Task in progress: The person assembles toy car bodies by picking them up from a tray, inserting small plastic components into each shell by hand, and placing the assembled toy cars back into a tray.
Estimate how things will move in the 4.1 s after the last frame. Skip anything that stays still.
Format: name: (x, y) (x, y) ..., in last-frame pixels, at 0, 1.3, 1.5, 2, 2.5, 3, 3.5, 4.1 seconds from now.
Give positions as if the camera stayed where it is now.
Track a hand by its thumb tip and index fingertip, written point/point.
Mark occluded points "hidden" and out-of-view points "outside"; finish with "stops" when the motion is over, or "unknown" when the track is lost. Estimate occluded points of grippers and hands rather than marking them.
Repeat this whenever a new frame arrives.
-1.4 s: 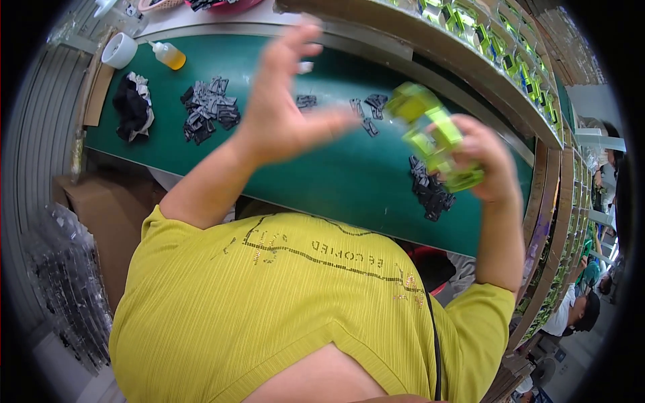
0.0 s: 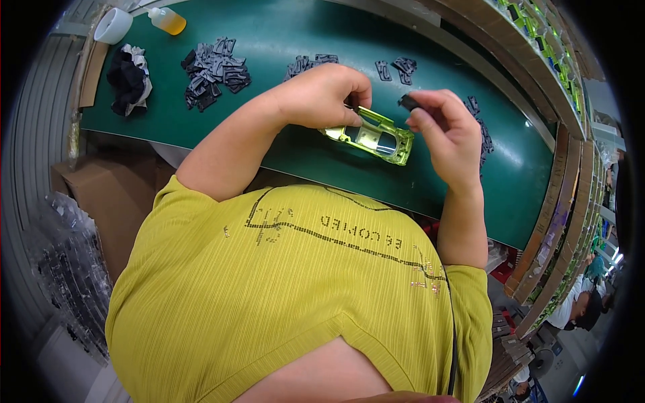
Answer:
small dark gray plastic panel: (409, 103) (381, 113) (380, 111) (376, 113) (376, 113) hidden hidden hidden
left hand: (354, 121)/(359, 109) (364, 114)/(363, 107) (361, 110)/(360, 103) (364, 109)/(363, 100) (367, 111)/(365, 104) (366, 111)/(368, 102) (365, 128)/(363, 112) (356, 154)/(364, 113)
right hand: (414, 109)/(413, 96) (387, 118)/(390, 117) (392, 115)/(396, 112) (391, 119)/(398, 119) (390, 121)/(396, 117) (381, 119)/(389, 115) (391, 125)/(400, 118) (330, 69)/(324, 53)

